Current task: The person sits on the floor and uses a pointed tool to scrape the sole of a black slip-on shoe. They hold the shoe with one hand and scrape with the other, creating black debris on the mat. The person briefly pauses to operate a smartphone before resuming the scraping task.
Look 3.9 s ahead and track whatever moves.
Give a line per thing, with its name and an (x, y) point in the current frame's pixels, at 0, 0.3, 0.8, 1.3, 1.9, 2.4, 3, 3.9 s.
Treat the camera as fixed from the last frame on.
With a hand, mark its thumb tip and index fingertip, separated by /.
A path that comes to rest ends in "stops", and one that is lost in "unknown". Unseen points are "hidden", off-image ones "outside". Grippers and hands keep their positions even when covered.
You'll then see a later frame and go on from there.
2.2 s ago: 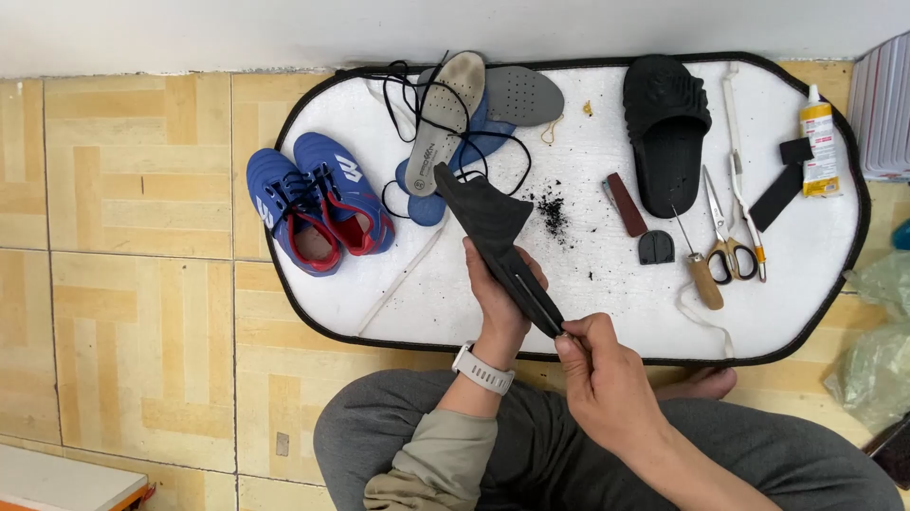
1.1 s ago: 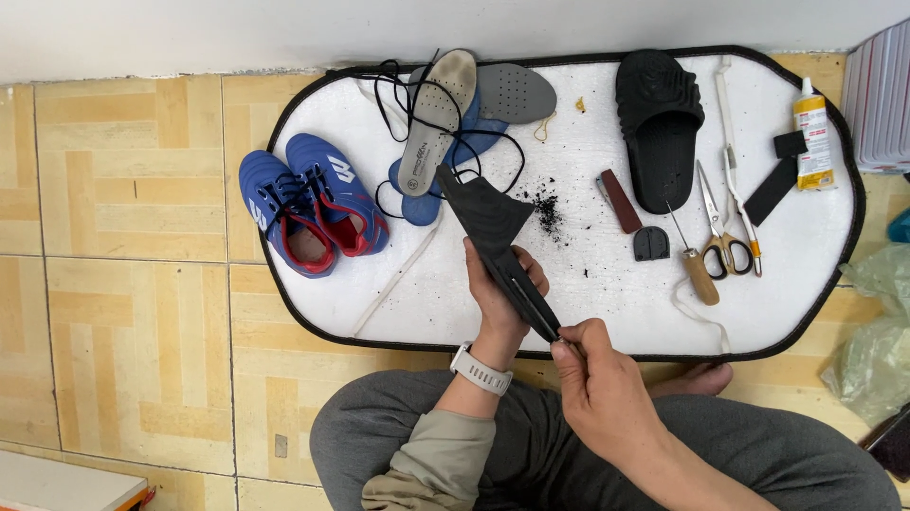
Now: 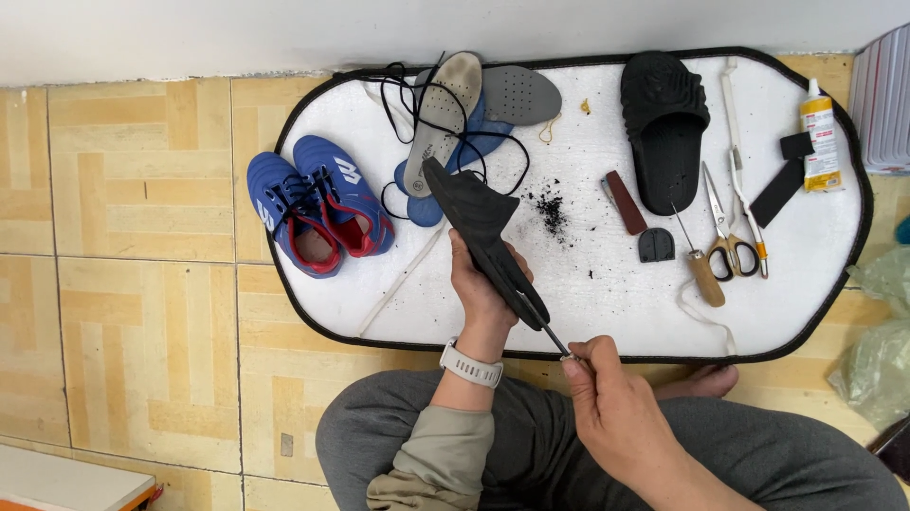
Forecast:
black slide sandal: (485, 241) (481, 241) (494, 244) (499, 244) (509, 245) (483, 237) (511, 243) (480, 233)
pointed scraping tool with light wooden handle: (570, 358) (567, 358) (564, 345) (563, 334) (568, 337) (569, 356) (569, 335) (581, 345)
left hand: (446, 232)/(493, 250) (443, 233)/(499, 252) (458, 240)/(513, 258) (465, 240)/(521, 262) (467, 234)/(508, 239) (445, 228)/(491, 241) (476, 237)/(531, 261) (445, 229)/(477, 210)
right hand: (572, 368)/(579, 359) (570, 366)/(574, 360) (564, 356)/(572, 347) (559, 344)/(566, 340) (568, 353)/(578, 339) (571, 366)/(578, 355) (565, 348)/(574, 338) (580, 355)/(592, 337)

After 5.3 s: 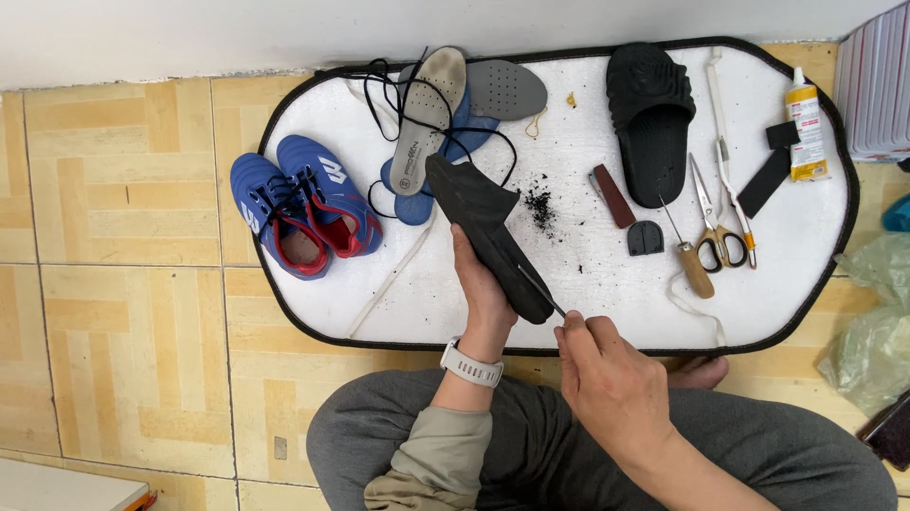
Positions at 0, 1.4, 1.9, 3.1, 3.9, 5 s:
black slide sandal: (488, 236) (499, 238) (480, 235) (495, 262) (514, 318) (498, 267)
pointed scraping tool with light wooden handle: (567, 319) (565, 309) (564, 331) (583, 388) (617, 487) (561, 339)
left hand: (454, 232)/(489, 217) (462, 233)/(500, 226) (445, 230)/(478, 218) (457, 256)/(499, 246) (466, 317)/(517, 288) (464, 260)/(501, 250)
right hand: (568, 333)/(574, 315) (567, 324)/(577, 307) (563, 345)/(575, 327) (584, 406)/(601, 413) (615, 508)/outside (564, 361)/(576, 354)

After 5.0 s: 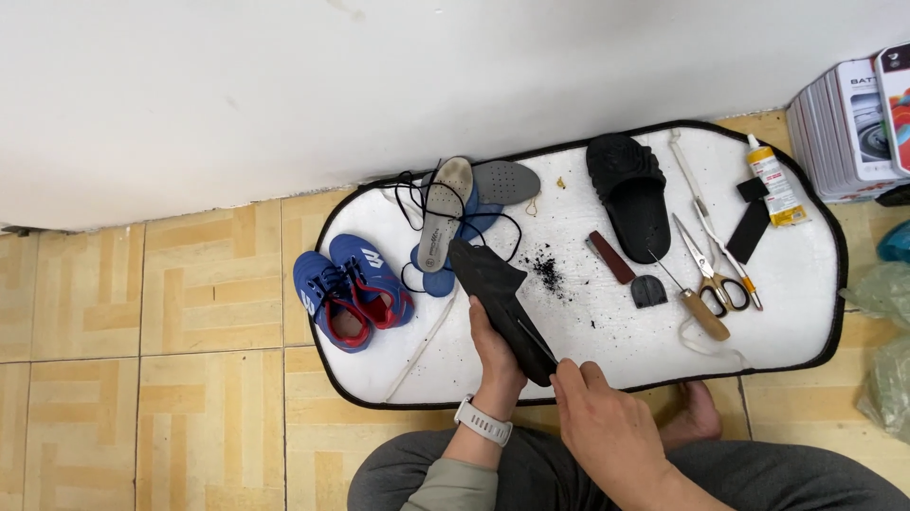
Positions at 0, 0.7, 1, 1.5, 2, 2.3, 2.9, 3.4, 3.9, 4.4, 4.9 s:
black slide sandal: (502, 308) (482, 303) (492, 305) (491, 303) (460, 297) (469, 296) (471, 294) (472, 293) (470, 294) (483, 295) (489, 294)
pointed scraping tool with light wooden handle: (559, 366) (563, 381) (557, 369) (562, 375) (569, 385) (562, 389) (561, 389) (563, 384) stops
left hand: (471, 304)/(504, 294) (451, 301)/(478, 280) (461, 302)/(491, 286) (456, 297)/(492, 297) (429, 290)/(475, 302) (440, 288)/(487, 298) (438, 288)/(485, 294) (435, 290)/(485, 298) (434, 290)/(479, 299) (449, 292)/(488, 289) (454, 293)/(489, 280)

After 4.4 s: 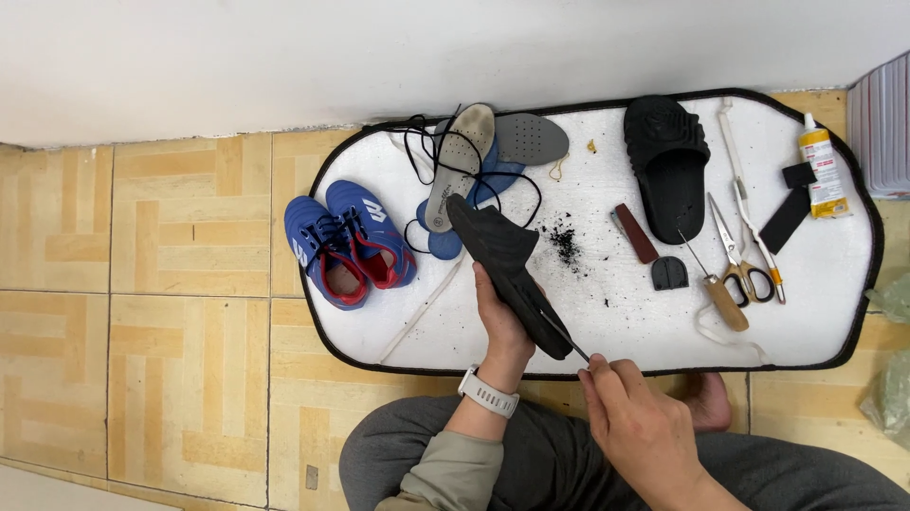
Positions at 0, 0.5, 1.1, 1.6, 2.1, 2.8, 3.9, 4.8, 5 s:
black slide sandal: (509, 274) (514, 274) (521, 279) (519, 278) (512, 276) (517, 278) (521, 279) (539, 359) (532, 428)
pointed scraping tool with light wooden handle: (591, 363) (595, 368) (586, 350) (589, 354) (597, 367) (585, 347) (593, 349) (667, 510) outside
left hand: (473, 267)/(514, 268) (478, 269)/(514, 259) (487, 275)/(520, 254) (485, 273)/(517, 260) (478, 272)/(514, 257) (484, 271)/(517, 261) (487, 276)/(516, 275) (537, 354)/(450, 290) (552, 468)/(428, 335)
right hand: (591, 376)/(602, 361) (594, 388)/(606, 368) (589, 363)/(597, 346) (590, 372)/(600, 352) (597, 383)/(610, 368) (586, 363)/(596, 347) (594, 364)/(603, 352) outside/(667, 506) outside

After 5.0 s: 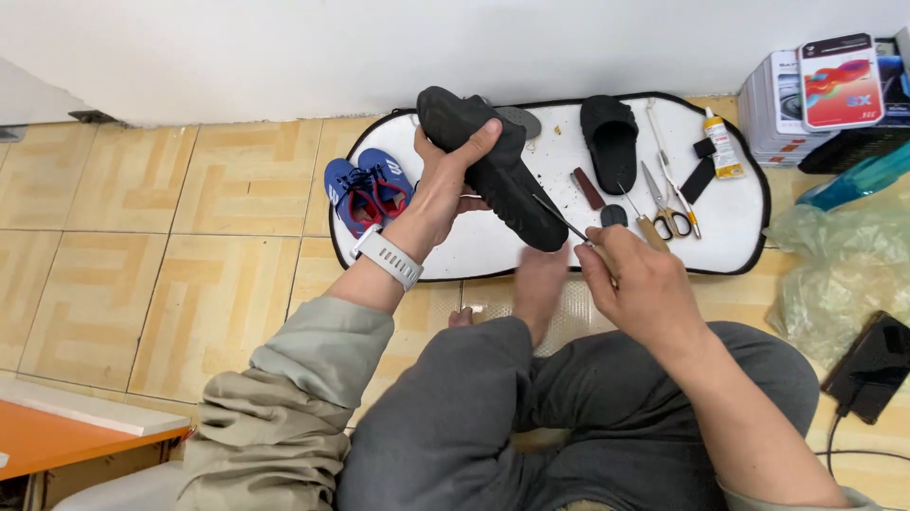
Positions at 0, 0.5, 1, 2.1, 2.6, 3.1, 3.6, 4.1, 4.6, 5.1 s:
black slide sandal: (492, 168) (484, 180) (501, 160) (506, 179) (513, 175) (493, 165) (476, 159) (476, 152) (483, 157) (483, 163)
pointed scraping tool with light wooden handle: (590, 244) (574, 202) (576, 169) (586, 203) (589, 188) (563, 196) (558, 208) (553, 205) stops
left hand: (495, 119)/(429, 123) (485, 148)/(408, 158) (508, 140)/(441, 159) (484, 197)/(481, 165) (492, 166)/(462, 119) (497, 129)/(442, 144) (479, 121)/(426, 138) (481, 118)/(426, 133) (490, 129)/(430, 137) (486, 129)/(432, 143)
right hand: (582, 252)/(594, 242) (570, 208)/(567, 198) (575, 169)/(575, 172) (591, 205)/(579, 208) (555, 201)/(561, 191) (559, 188)/(544, 191) (557, 218)/(561, 204) (555, 214)/(557, 198) (548, 204)/(551, 191) (549, 210)/(554, 200)

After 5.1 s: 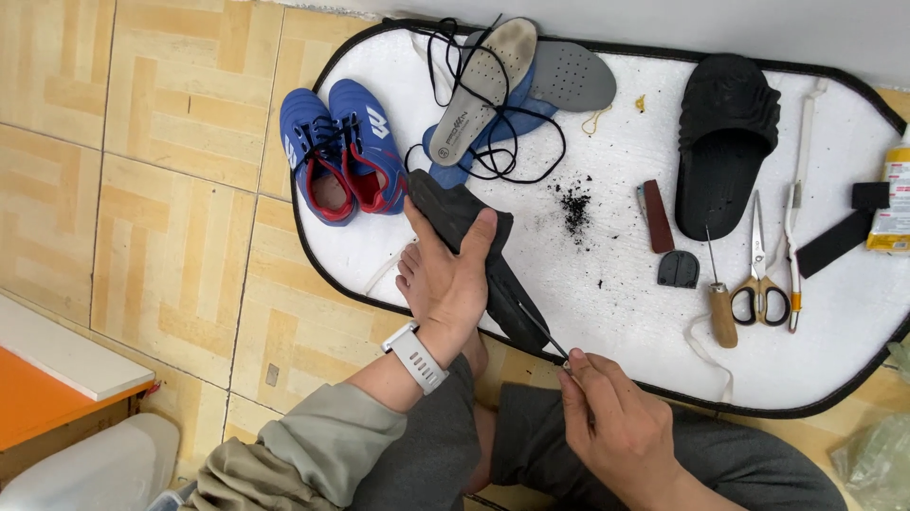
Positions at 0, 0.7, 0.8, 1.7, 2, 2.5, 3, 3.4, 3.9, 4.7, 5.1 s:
black slide sandal: (481, 260) (583, 219) (577, 220) (517, 341) (559, 324) (567, 280) (552, 268) (565, 273) (574, 264) (579, 259) (585, 262)
pointed scraping tool with light wooden handle: (569, 362) (651, 341) (659, 357) (607, 478) (581, 472) (582, 397) (571, 395) (592, 406) (612, 401) (606, 399) (604, 373)
left hand: (491, 217)/(408, 198) (544, 179)/(520, 148) (518, 180)/(568, 167) (449, 285)/(536, 322) (509, 282)/(558, 344) (534, 256)/(588, 256) (522, 245)/(568, 248) (532, 246)/(572, 272) (546, 236)/(582, 269) (552, 239)/(591, 239) (557, 245)/(597, 245)
right hand: (570, 375)/(580, 366) (647, 350)/(665, 345) (654, 366)/(674, 358) (605, 417)/(624, 423) outside outside/(669, 479) (564, 407)/(586, 416) (586, 418)/(623, 392) (613, 417)/(626, 396) (607, 409)/(621, 392) (601, 381)/(619, 361)

